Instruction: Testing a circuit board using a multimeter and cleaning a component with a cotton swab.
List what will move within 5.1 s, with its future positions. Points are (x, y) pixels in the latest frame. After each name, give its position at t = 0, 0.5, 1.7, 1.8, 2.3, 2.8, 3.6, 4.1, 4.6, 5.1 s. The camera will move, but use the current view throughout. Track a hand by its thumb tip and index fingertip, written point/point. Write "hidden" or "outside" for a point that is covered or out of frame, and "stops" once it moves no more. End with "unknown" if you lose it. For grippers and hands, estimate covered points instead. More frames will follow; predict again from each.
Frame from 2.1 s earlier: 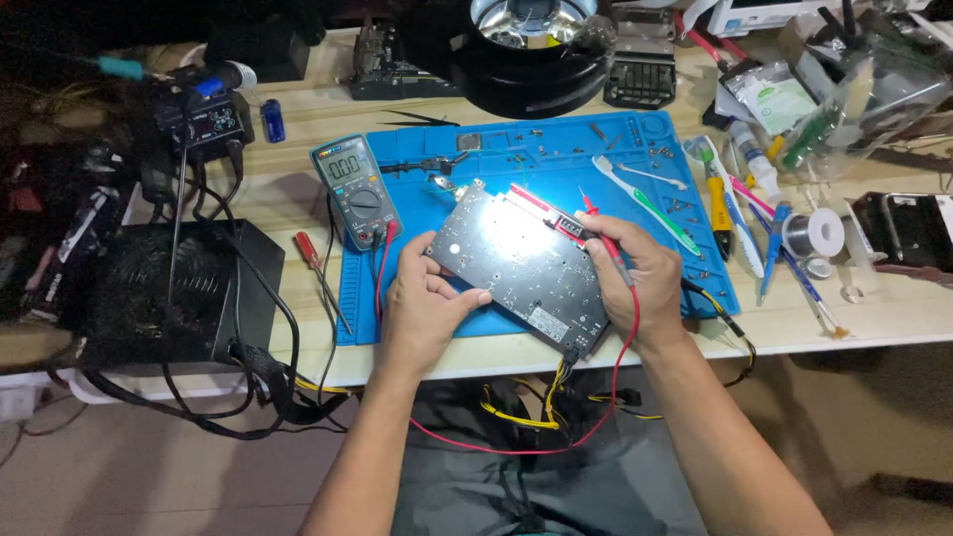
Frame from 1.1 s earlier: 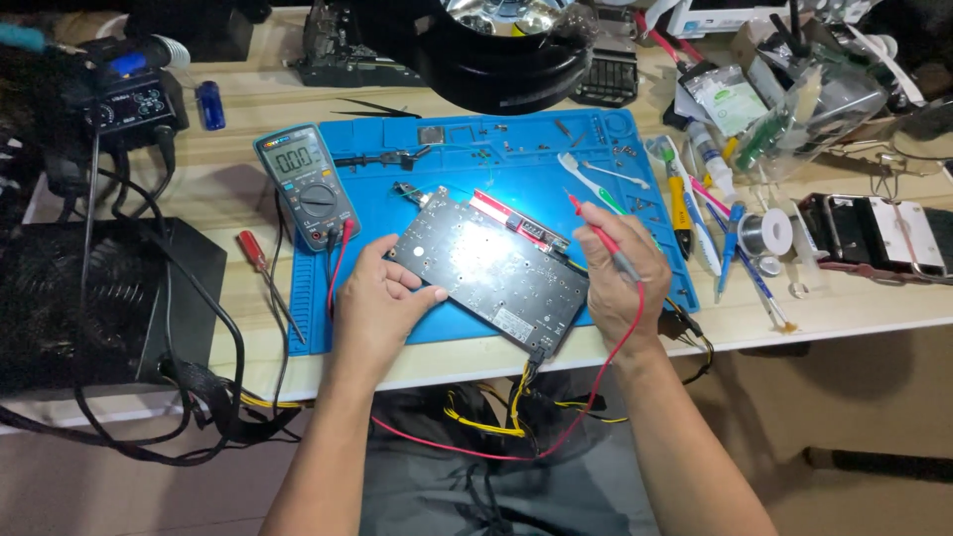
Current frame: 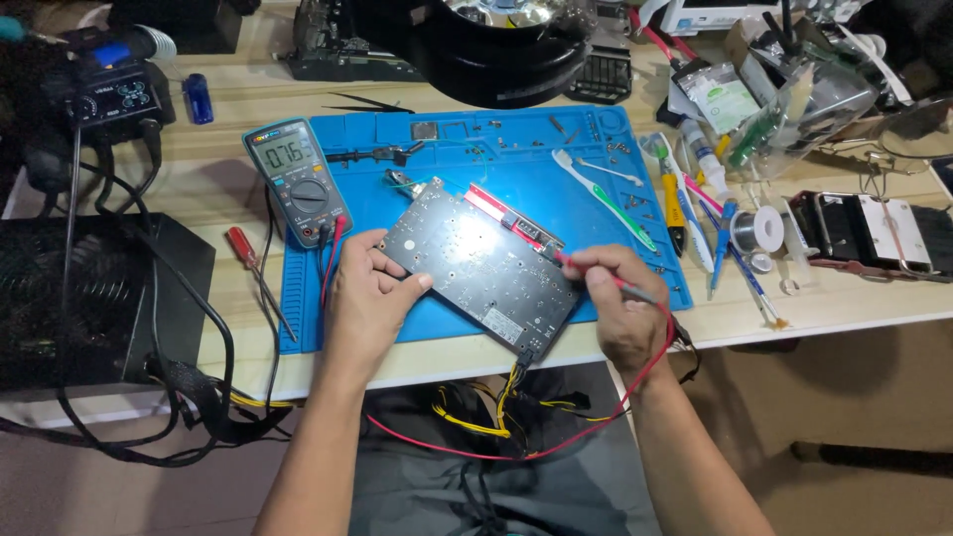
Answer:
red multimeter probe: (599, 275) (580, 259) (602, 260) (607, 259) (600, 276) (597, 289) stops
right hand: (590, 263)/(572, 259) (545, 267)/(554, 233) (577, 255)/(573, 227) (588, 251)/(580, 224) (583, 266)/(575, 258) (574, 275)/(566, 281) stops

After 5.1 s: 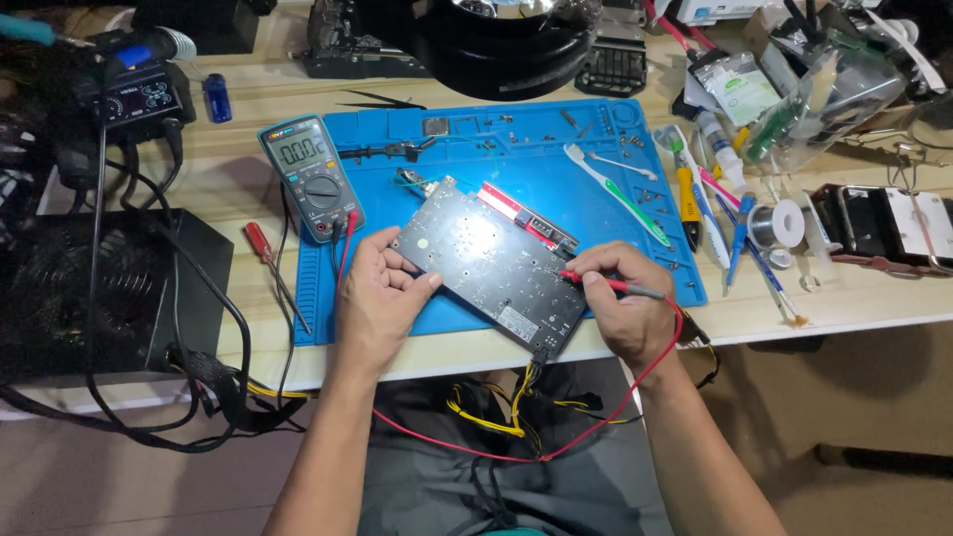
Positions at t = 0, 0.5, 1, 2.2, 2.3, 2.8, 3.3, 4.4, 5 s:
red multimeter probe: (608, 283) (607, 282) (607, 282) (614, 285) (631, 277) (644, 267) (614, 287) (605, 308) hidden
yellow and black power cable: (520, 399) (520, 399) (520, 399) (520, 399) (520, 399) (520, 399) (520, 399) (520, 399) (540, 396)
left hand: (434, 276)/(395, 229) (434, 277)/(394, 228) (435, 278)/(394, 229) (434, 277)/(394, 229) (435, 278)/(395, 229) (435, 277)/(398, 228) (429, 281)/(397, 226) (437, 279)/(402, 228) (427, 258)/(410, 241)
right hand: (586, 268)/(578, 276) (586, 267)/(576, 275) (586, 266)/(578, 274) (599, 266)/(589, 274) (617, 254)/(603, 250) (622, 252)/(613, 240) (584, 302)/(584, 266) (587, 313)/(576, 287) (587, 399)/(562, 394)

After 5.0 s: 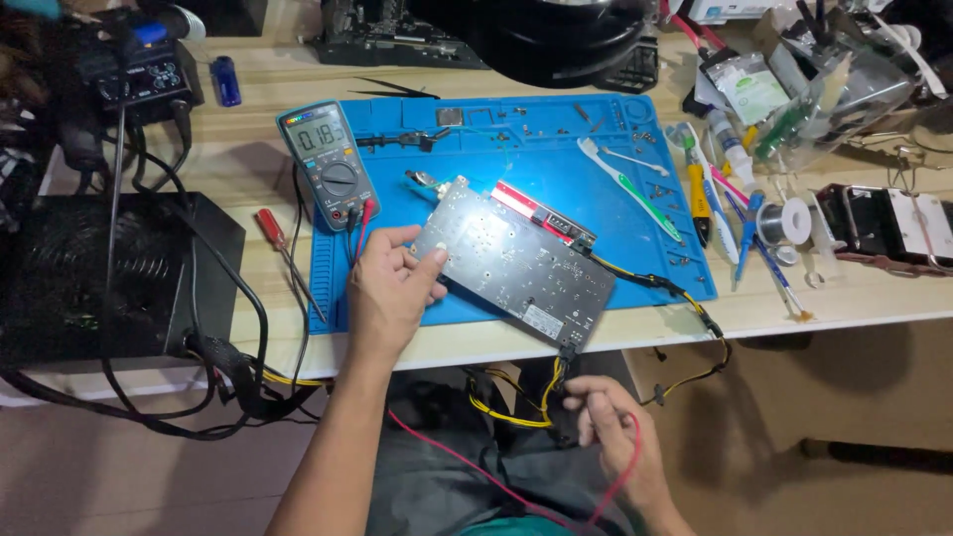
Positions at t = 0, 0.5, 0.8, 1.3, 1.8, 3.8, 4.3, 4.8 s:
graphics card circuit board: (514, 264) (528, 276) (537, 285) (544, 290) (545, 291) (541, 276) stops
red multimeter probe: hidden hidden hidden hidden hidden (375, 450) (270, 439) hidden
red-slot PCIe riser board with cable: (542, 214) (544, 223) (549, 226) (560, 235) (561, 234) (553, 223) stops
yellow and black power cable: (549, 390) (579, 396) (572, 400) (587, 403) (581, 407) (483, 414) stops
metal alligator clip: (424, 182) (433, 211) (435, 212) (429, 226) stops
left hand: (440, 250)/(421, 233) (451, 266)/(431, 260) (561, 366)/(557, 248) (568, 358)/(581, 231) (571, 358)/(583, 230) (277, 487)/(298, 486) (168, 516)/(180, 486) (326, 497)/(306, 484)
right hand: (596, 393)/(570, 388) (589, 361)/(578, 382) (584, 363)/(574, 384) (604, 357)/(573, 376) (606, 359)/(572, 378) unknown

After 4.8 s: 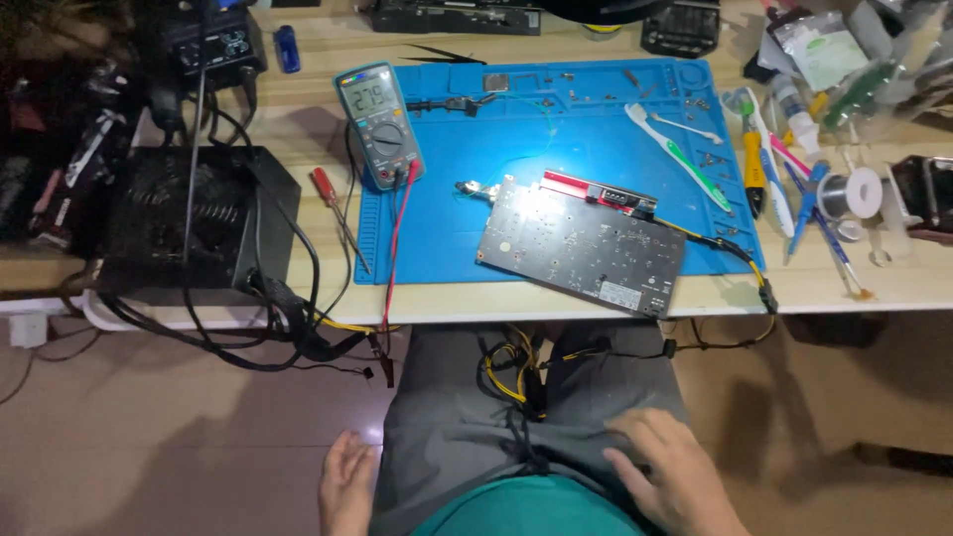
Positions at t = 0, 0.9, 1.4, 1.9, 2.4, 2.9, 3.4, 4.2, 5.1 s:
graphics card circuit board: (584, 247) (579, 261) (598, 228) (604, 196) (597, 225) (593, 228) (564, 189) (584, 207) (593, 202)
red-slot PCIe riser board with cable: (599, 194) (600, 210) (598, 188) (591, 232) (606, 283) (611, 285) (649, 304) (660, 403) (564, 398)
metal alligator clip: (476, 189) (476, 189) (482, 166) (476, 214) (469, 261) (486, 282) (453, 250) hidden (472, 227)
left hand: (367, 449)/(350, 436) (554, 323)/(596, 191) (586, 230)/(592, 197) (612, 168)/(590, 155) (610, 179)/(585, 167) (608, 181)/(582, 172) (581, 142)/(561, 139) (617, 142)/(622, 117) (551, 409)/(532, 387)
right hand: (609, 461)/(608, 433) (588, 426)/(586, 418) (620, 378)/(610, 365) (635, 288)/(623, 262) (628, 255)/(618, 261) (636, 258)/(632, 263) (667, 294)/(674, 265) (696, 393)/(680, 377) unknown

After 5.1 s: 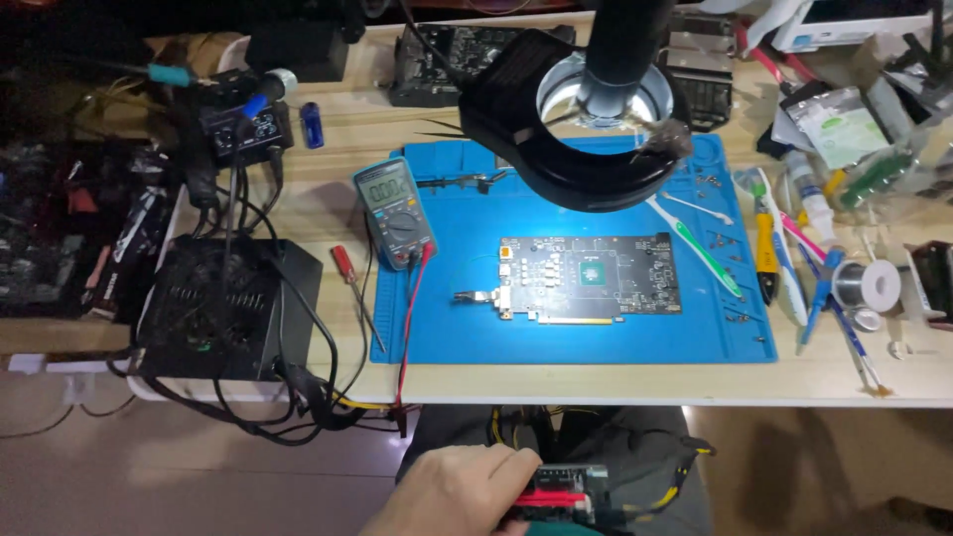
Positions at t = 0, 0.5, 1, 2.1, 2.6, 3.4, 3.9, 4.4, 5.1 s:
graphics card circuit board: (590, 277) (590, 277) (590, 277) (590, 277) (590, 277) (590, 277) (590, 277) (590, 277) (567, 285)
red-slot PCIe riser board with cable: (557, 493) (460, 431) (313, 230) (351, 227) stops
yellow and black power cable: hidden hidden hidden (511, 463) (452, 443) hidden hidden hidden hidden
metal alligator clip: (474, 296) (474, 296) (474, 296) (474, 296) (474, 296) (474, 296) (496, 303) (470, 300) hidden
left hand: (539, 519)/(524, 484) (380, 405)/(448, 373) (302, 445)/(310, 452) (344, 464)/(358, 473) unknown

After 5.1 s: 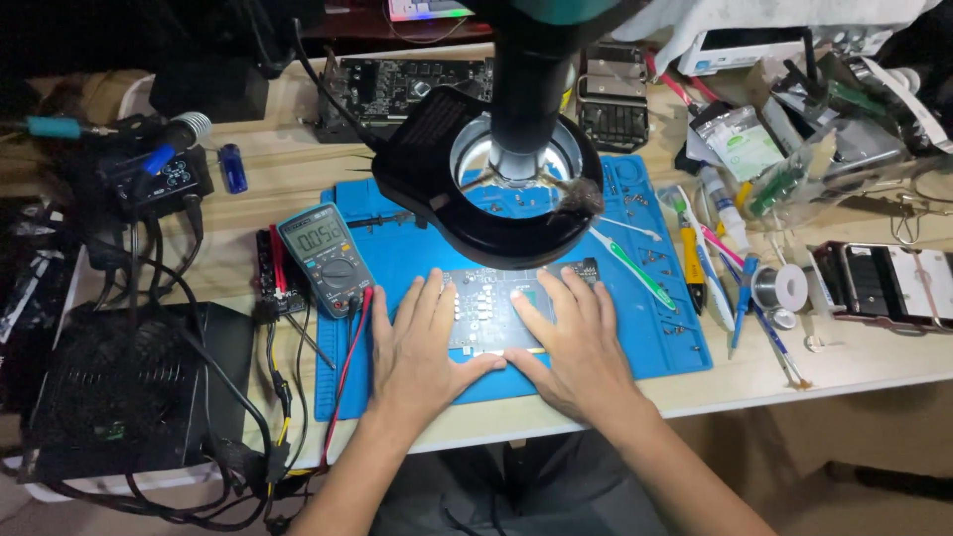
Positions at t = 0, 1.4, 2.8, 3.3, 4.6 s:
white cotton swab: (628, 226) (628, 226) (622, 223) (540, 310) (541, 304)
right hand: (506, 352)/(518, 301) (561, 319)/(562, 330) (633, 229)/(644, 229) (556, 315)/(554, 316) (560, 304)/(566, 317)

